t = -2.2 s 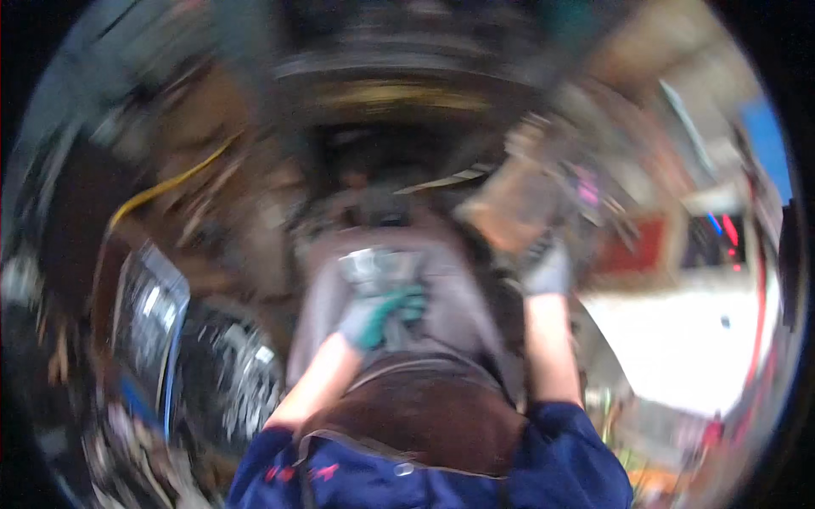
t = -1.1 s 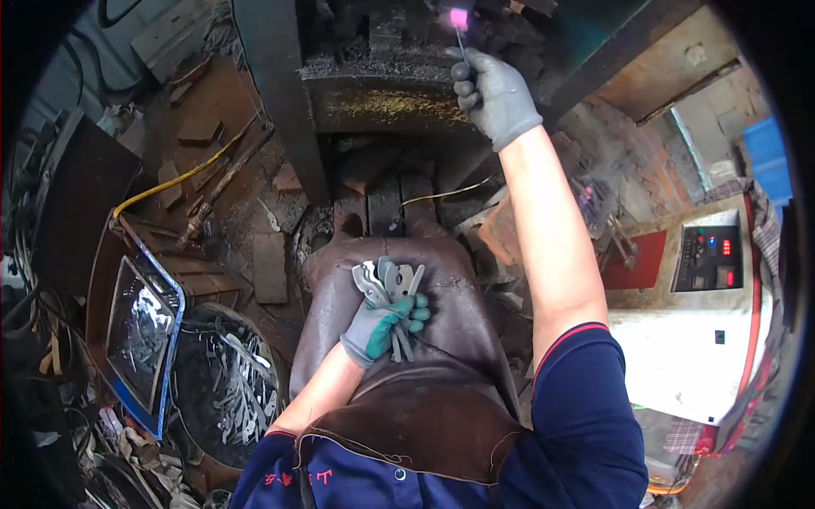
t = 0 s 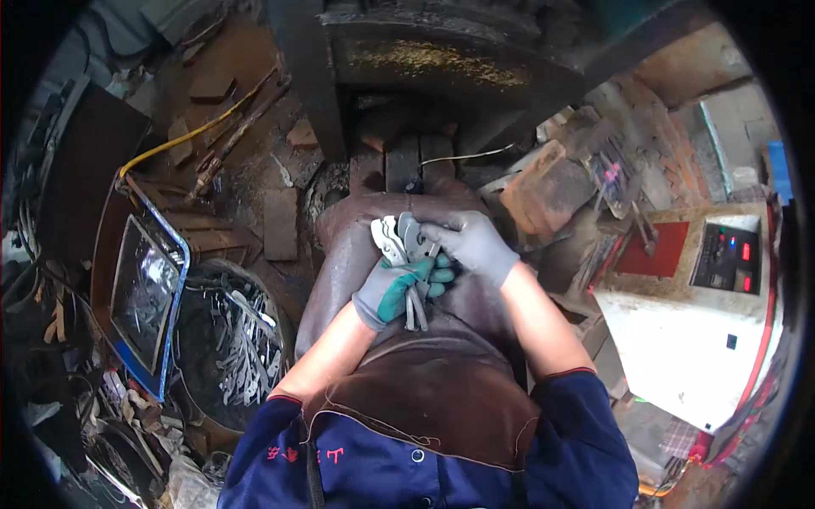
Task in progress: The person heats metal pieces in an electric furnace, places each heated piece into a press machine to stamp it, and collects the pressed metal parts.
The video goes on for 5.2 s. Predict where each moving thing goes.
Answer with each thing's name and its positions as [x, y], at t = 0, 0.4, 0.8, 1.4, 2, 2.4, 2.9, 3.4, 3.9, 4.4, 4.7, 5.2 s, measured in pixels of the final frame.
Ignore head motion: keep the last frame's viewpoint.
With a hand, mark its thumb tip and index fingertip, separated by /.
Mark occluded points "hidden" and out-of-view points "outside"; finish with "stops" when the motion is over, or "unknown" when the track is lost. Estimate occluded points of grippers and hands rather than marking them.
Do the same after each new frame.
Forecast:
bunch of flat metal plier blanks: [405, 255] [405, 262] [408, 260] [412, 259] [413, 261] [417, 305] [408, 262] [412, 260] [409, 254] [392, 248] stops
metal plier blank: hidden hidden hidden hidden outside [116, 176] hidden hidden hidden hidden hidden hidden
metal plier blank: [610, 181] [610, 181] [610, 181] [610, 181] [610, 181] [610, 181] [599, 189] outside outside hidden hidden hidden
metal plier blank: [429, 261] [461, 276] [553, 222] [597, 206] [610, 200] stops
metal plier blank: hidden hidden hidden hidden hidden hidden hidden hidden [428, 254] [416, 259] [569, 208] [599, 189]
left hand: [429, 259]/[442, 248] [428, 268]/[437, 262] [421, 264]/[427, 260] [423, 265]/[430, 261] [430, 267]/[438, 261] [424, 270]/[431, 257] [421, 269]/[429, 263] [428, 265]/[439, 261] [422, 257]/[440, 249] [398, 245]/[415, 229] [400, 248]/[406, 228] [403, 250]/[408, 232]
right hand: [435, 219]/[434, 222] [484, 238]/[482, 244] [579, 250]/[568, 247] [590, 223]/[582, 219] [492, 3]/[477, 10] [302, 151]/[295, 101] [587, 201]/[578, 198] [519, 36]/[503, 36] [515, 27]/[493, 39] [423, 287]/[431, 282] [537, 243]/[522, 241] [588, 194]/[571, 187]

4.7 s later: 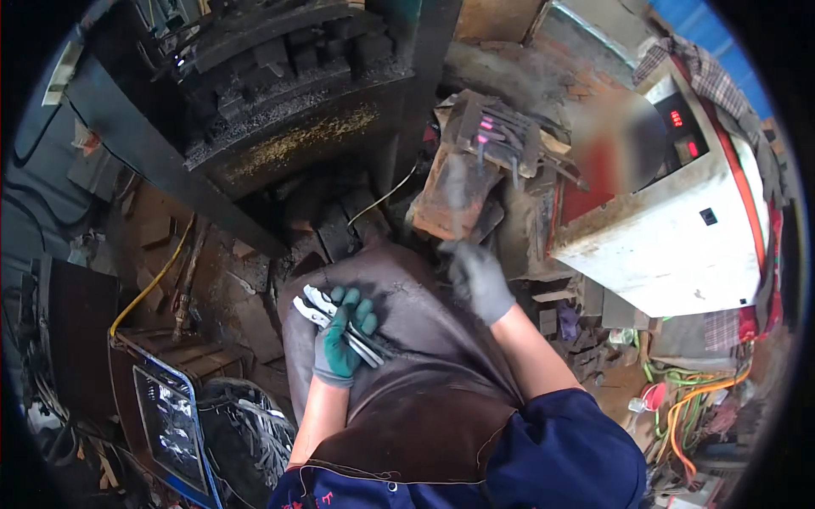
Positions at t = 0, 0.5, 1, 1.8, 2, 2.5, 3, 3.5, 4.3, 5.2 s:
bunch of flat metal plier blanks: [331, 319] [335, 318] [343, 318] [350, 328] [334, 322] [342, 318] [345, 317] [335, 317] [325, 313] [342, 312]
metal plier blank: hidden hidden [273, 66] [132, 279] [134, 422] hidden hidden hidden hidden hidden
metal plier blank: [481, 149] [481, 149] [481, 149] [481, 149] [481, 149] [482, 167] [284, 61] hidden hidden [273, 61]
metal plier blank: [457, 204] [499, 163] stops
metal plier blank: hidden hidden hidden hidden hidden hidden hidden hidden [363, 268] [478, 154]
left hand: [341, 310]/[340, 291] [345, 311]/[343, 294] [354, 311]/[356, 294] [361, 312]/[368, 304] [350, 313]/[353, 298] [357, 313]/[358, 295] [360, 313]/[363, 295] [339, 308]/[349, 285] [334, 308]/[340, 293] [353, 313]/[361, 304]
right hand: [459, 248]/[447, 252] [501, 171]/[481, 174] [310, 77]/[302, 85] [201, 264]/[189, 239] [358, 193]/[344, 180] [481, 179]/[471, 175] [295, 70]/[286, 80] [352, 177]/[354, 197] [399, 299]/[396, 305] [329, 87]/[317, 113]

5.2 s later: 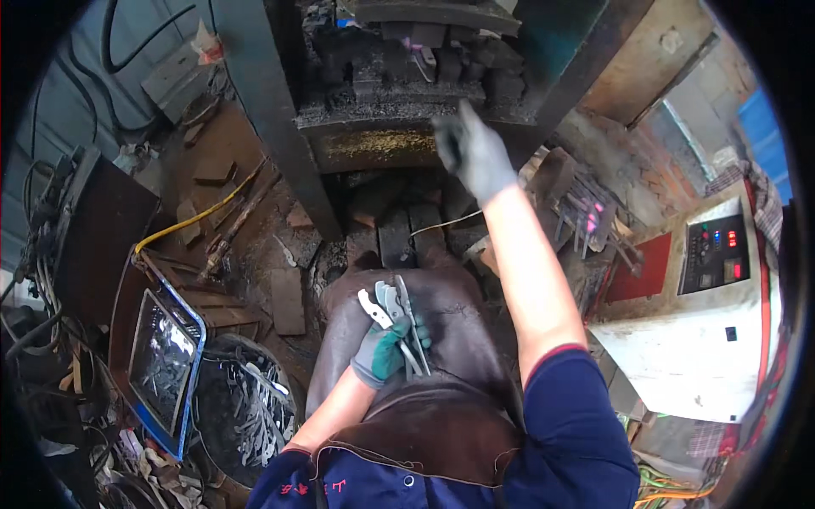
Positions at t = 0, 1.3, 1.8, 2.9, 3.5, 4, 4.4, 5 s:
metal plier blank: [588, 237] hidden [593, 233] [426, 54] hidden hidden hidden [441, 52]
metal plier blank: hidden hidden hidden [414, 303] [415, 289] [557, 250] [586, 228] [588, 223]
left hand: [405, 320]/[414, 314] [419, 317]/[432, 311] [411, 312]/[417, 305] [417, 318]/[424, 303] [408, 301]/[422, 286] [401, 308]/[404, 289] [401, 307]/[403, 289] [418, 309]/[422, 292]
right hand: [465, 107]/[444, 125] [376, 255]/[365, 248] [589, 241]/[572, 247] [435, 66]/[428, 76] [433, 336]/[440, 338] [549, 286]/[538, 290] [585, 239]/[574, 242] [450, 59]/[437, 72]

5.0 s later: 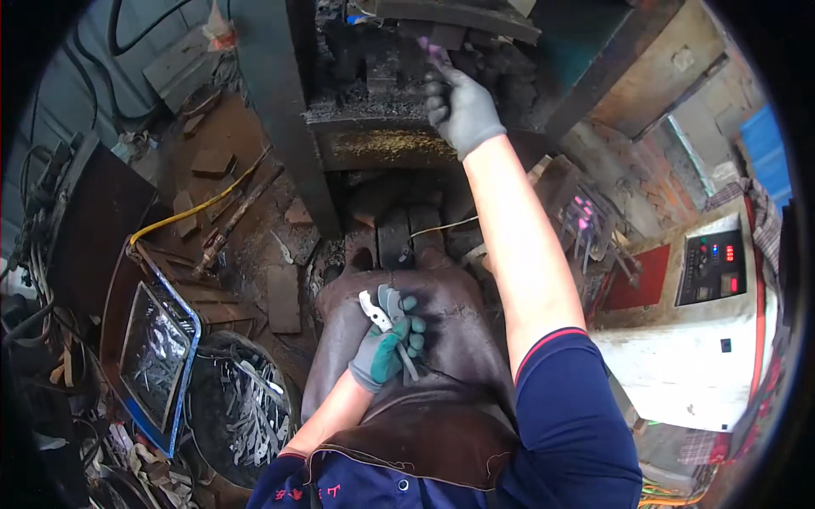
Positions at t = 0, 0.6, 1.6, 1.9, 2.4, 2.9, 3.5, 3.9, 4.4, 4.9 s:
bunch of flat metal plier blanks: [388, 321] [392, 316] [379, 319] [379, 318] [377, 308] [383, 315] stops
metal plier blank: [578, 235] hidden [421, 70] [417, 60] hidden hidden hidden [416, 60] [470, 105] hidden
metal plier blank: [564, 225] [564, 225] [564, 225] [564, 225] [564, 225] [564, 225] [564, 225] [564, 225] [564, 225] [547, 215]
metal plier blank: hidden hidden [368, 310] [368, 312] [370, 310] [475, 254] [562, 227] stops
left hand: [406, 323]/[411, 305] [412, 319]/[427, 313] [397, 317]/[404, 300] [396, 319]/[404, 301] [384, 304]/[396, 282] [383, 307]/[389, 290] [387, 309]/[392, 290] [390, 313]/[395, 292] stops
right hand: [447, 67]/[433, 81] [427, 235]/[410, 235] [436, 86]/[420, 96] [423, 66]/[409, 75] [411, 349]/[425, 344] [483, 306]/[468, 308] [560, 239]/[545, 238] [462, 96]/[437, 127] [425, 148]/[401, 164] [536, 232]/[521, 237]

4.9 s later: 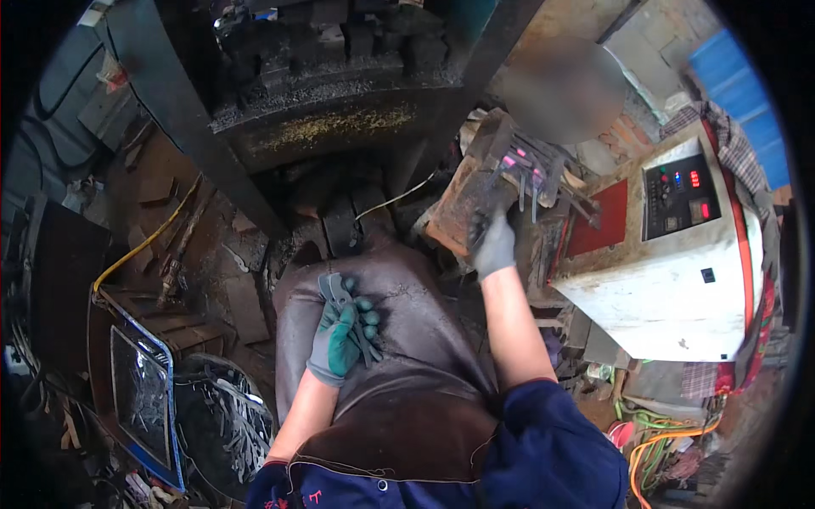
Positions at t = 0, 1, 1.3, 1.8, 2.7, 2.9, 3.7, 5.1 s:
metal plier blank: [499, 178] [330, 37] [332, 44] hidden hidden hidden [329, 65] hidden
metal plier blank: [535, 195] [535, 195] [535, 195] [535, 195] [535, 195] [535, 195] hidden [367, 56]
metal plier blank: hidden hidden hidden [353, 320] [506, 191] [507, 184] hidden hidden
left hand: [351, 306]/[354, 283] [356, 307]/[359, 282] [349, 305]/[358, 281] [334, 299]/[338, 282] [338, 299]/[351, 290] [339, 297]/[354, 289] [340, 296]/[362, 287] [350, 301]/[358, 284]
right hand: [491, 197]/[476, 205] [342, 47]/[340, 63] [384, 67]/[368, 105] [372, 335]/[382, 329] [501, 217]/[497, 207] [501, 203]/[495, 200] [345, 103]/[338, 91] [397, 90]/[383, 110]

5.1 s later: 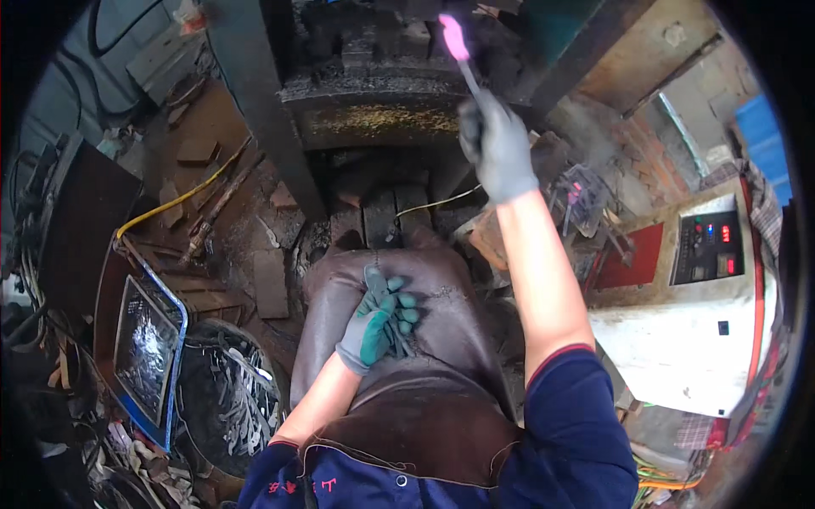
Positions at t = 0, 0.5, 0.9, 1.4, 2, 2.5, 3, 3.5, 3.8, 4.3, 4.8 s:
bunch of flat metal plier blanks: [385, 303] [384, 301] [384, 298] [372, 301] [373, 297] [372, 298] [377, 296] [386, 296] [384, 298] [375, 298] [400, 298]
metal plier blank: [461, 55] [419, 28] hidden hidden hidden [431, 67] hidden hidden hidden hidden hidden
metal plier blank: [573, 215] [573, 215] [573, 215] [573, 215] [573, 215] [573, 215] [573, 215] [553, 183] [438, 47] [414, 39] hidden
metal plier blank: hidden hidden [388, 310] [554, 240] [577, 222] [581, 223] stops
left hand: [391, 298]/[402, 282] [391, 299]/[402, 282] [385, 294]/[393, 268] [368, 287]/[384, 272] [372, 285]/[390, 278] [378, 291]/[396, 281] [376, 289]/[393, 281] [385, 291]/[402, 283] [385, 288]/[404, 281] [377, 289]/[398, 278] [365, 292]/[392, 266]
right hand: [487, 95]/[469, 113] [425, 40]/[415, 54] [427, 272]/[433, 281] [540, 279]/[526, 276] [564, 211]/[550, 218] [432, 98]/[414, 109] [508, 215]/[499, 206] [552, 221]/[538, 218] [461, 73]/[445, 75] [455, 78]/[432, 96] [443, 341]/[429, 331]

